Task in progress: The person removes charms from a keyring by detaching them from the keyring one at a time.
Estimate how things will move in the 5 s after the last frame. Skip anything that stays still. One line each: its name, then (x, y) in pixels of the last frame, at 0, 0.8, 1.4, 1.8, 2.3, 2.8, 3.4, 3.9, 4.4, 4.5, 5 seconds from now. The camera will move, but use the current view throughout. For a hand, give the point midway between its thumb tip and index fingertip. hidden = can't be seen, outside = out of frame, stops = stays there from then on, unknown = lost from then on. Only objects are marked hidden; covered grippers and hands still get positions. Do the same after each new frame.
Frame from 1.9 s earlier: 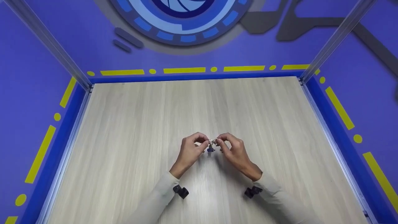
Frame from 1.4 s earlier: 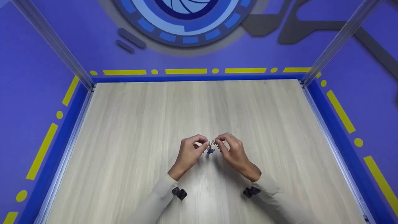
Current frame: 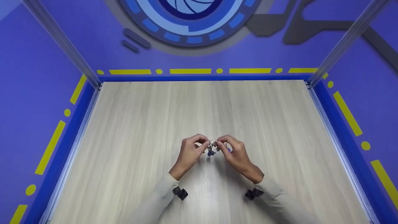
left hand: (213, 144) (214, 144) (214, 141) (215, 143) (213, 147) (210, 149) (215, 152) (216, 151) (215, 150) (214, 149) (211, 149)

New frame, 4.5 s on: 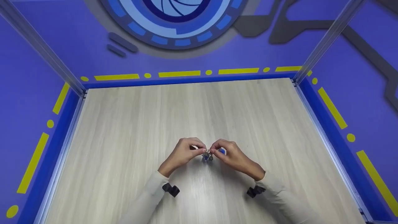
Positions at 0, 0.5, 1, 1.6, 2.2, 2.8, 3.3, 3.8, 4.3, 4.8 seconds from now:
right hand: (213, 153) (213, 153) (213, 153) (216, 152) (216, 153) (218, 153) (218, 152) (216, 158) (212, 152) (212, 143)

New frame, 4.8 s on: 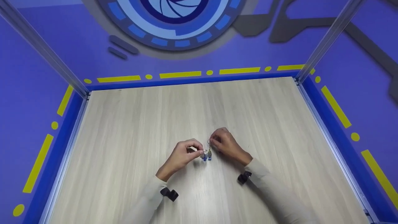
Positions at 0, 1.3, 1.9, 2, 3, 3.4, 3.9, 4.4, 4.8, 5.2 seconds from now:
right hand: (213, 143) (209, 152) (213, 150) (213, 150) (212, 149) (211, 150) (210, 149) stops

